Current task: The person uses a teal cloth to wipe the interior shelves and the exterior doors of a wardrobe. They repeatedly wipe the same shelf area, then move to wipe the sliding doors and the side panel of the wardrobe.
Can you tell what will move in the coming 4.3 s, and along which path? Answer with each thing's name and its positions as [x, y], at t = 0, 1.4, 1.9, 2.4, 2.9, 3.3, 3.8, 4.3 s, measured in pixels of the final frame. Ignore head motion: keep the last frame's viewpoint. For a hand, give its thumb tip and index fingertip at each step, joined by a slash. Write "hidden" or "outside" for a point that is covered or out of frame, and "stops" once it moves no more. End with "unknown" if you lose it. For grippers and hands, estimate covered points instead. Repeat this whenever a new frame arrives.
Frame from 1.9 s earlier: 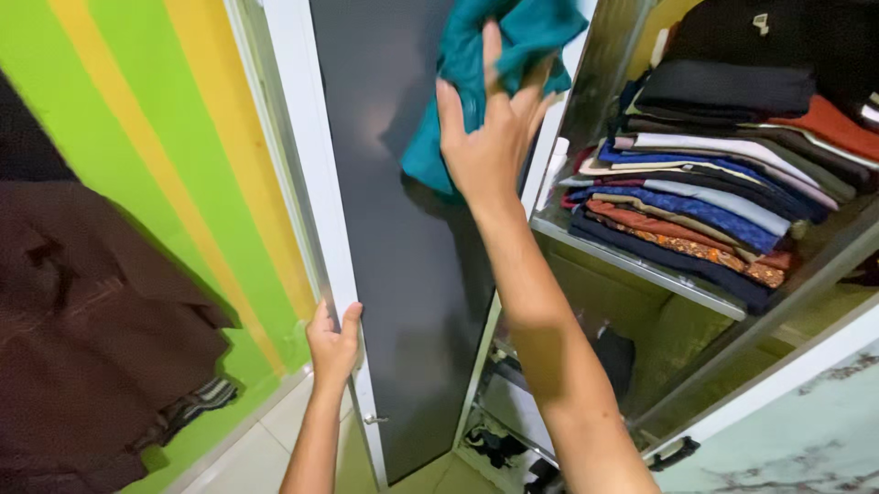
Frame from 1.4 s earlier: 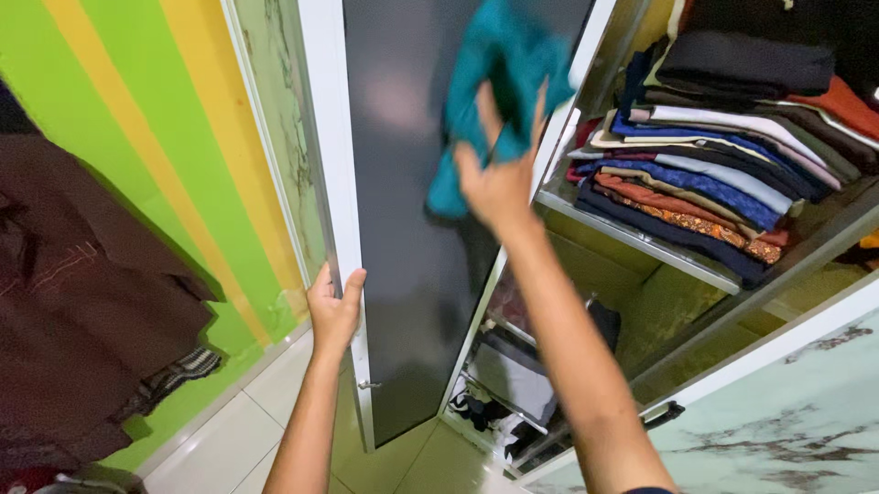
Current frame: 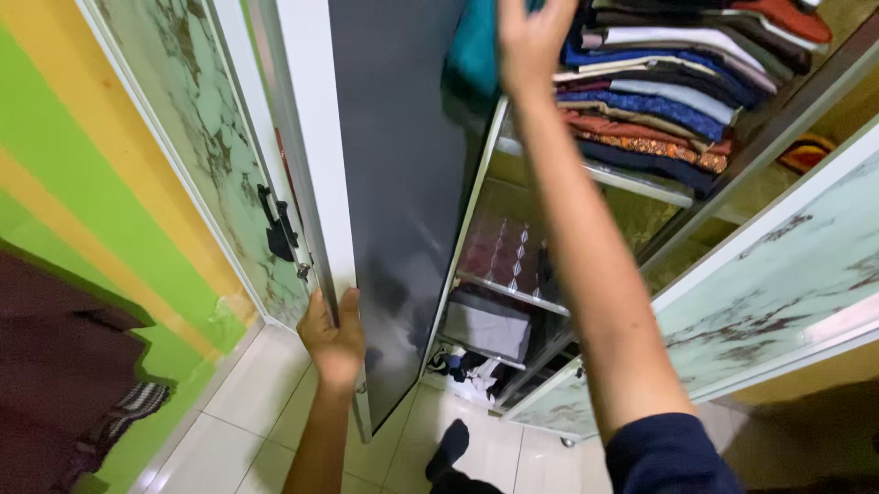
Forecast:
teal cloth: hidden [403, 295] [395, 308] [386, 339] [457, 364] [526, 412] [693, 409] [829, 468]
grey wardrobe door with white frame: [391, 206] [429, 138] [425, 151] [414, 166] [474, 202] [672, 270] hidden hidden
dark wardrobe door with green frame: [268, 96] [310, 132] [283, 167] [266, 189] [429, 210] [579, 217] [788, 250] outside
left hand: [351, 289]/[348, 294] [303, 210]/[277, 197] [264, 291]/[264, 287] [309, 352]/[295, 345] [402, 408]/[384, 386] [470, 452]/[474, 401] [562, 450]/[566, 423] [630, 399]/[664, 377]

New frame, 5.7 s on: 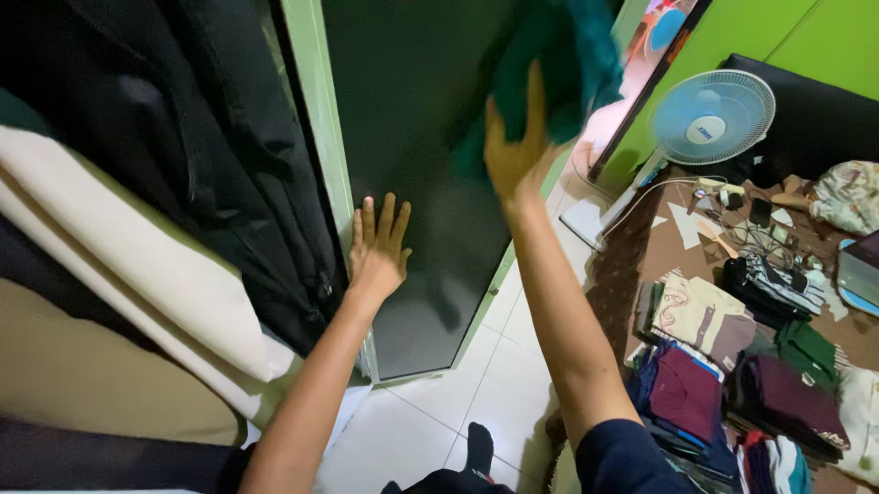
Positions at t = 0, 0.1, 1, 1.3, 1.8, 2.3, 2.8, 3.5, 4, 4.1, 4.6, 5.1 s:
teal cloth: [549, 75] [538, 77] [392, 192] [481, 203] [384, 302] [298, 466] outside hidden hidden hidden outside outside
dark wardrobe door with green frame: [439, 172] [439, 179] outside stops
left hand: [408, 249]/[405, 201] [408, 251]/[405, 202] [369, 313]/[349, 276] [238, 440]/[205, 436] outside outside outside outside outside outside outside outside
right hand: [480, 119]/[529, 81] [467, 113]/[501, 72] [389, 234]/[389, 202] [453, 236]/[461, 211] [384, 313]/[381, 287] [316, 484]/[288, 463] outside unknown

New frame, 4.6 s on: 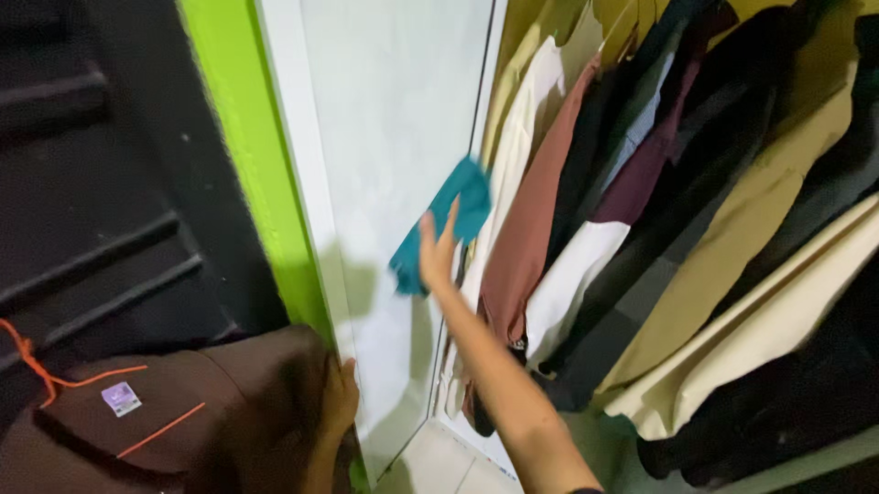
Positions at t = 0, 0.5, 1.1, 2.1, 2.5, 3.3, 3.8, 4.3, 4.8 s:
teal cloth: [442, 222] [446, 221] [381, 234] [374, 367] [452, 233] [385, 457] [575, 480] outside outside
marble-patterned wardrobe door with white inside: [385, 220] [368, 224] [385, 215] [361, 224] [339, 223] [333, 265] [432, 306] stops
left hand: [349, 359]/[340, 354] [343, 373]/[335, 365] [348, 378]/[338, 365] [339, 363]/[336, 351] [347, 382]/[342, 372] [342, 455]/[328, 434] [457, 460]/[438, 426] outside outside
right hand: [424, 216]/[455, 194] [424, 230]/[450, 210] [364, 263]/[381, 226] [359, 388]/[376, 361] [426, 269]/[447, 243] [377, 473]/[379, 463] [630, 489]/[577, 449] outside outside

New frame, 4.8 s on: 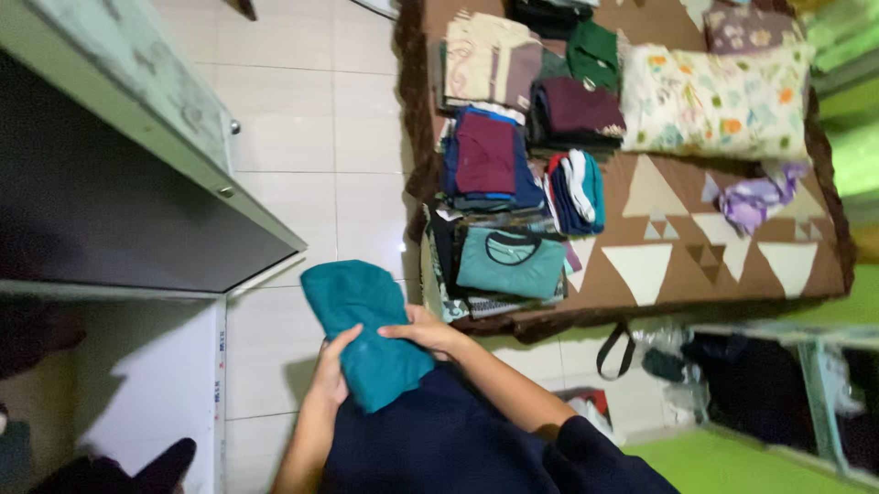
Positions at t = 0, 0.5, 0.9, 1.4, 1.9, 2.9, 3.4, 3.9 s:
teal cloth: [365, 329] [488, 254] [504, 256] [479, 251] hidden hidden hidden hidden
left hand: [353, 330]/[366, 320] [388, 314]/[388, 305] [336, 359]/[336, 354] [285, 353]/[295, 340] outside outside outside unknown
right hand: [381, 333]/[374, 315] [491, 265]/[498, 259] [507, 262]/[521, 265] [401, 277]/[396, 286] [28, 363]/[17, 337] unknown

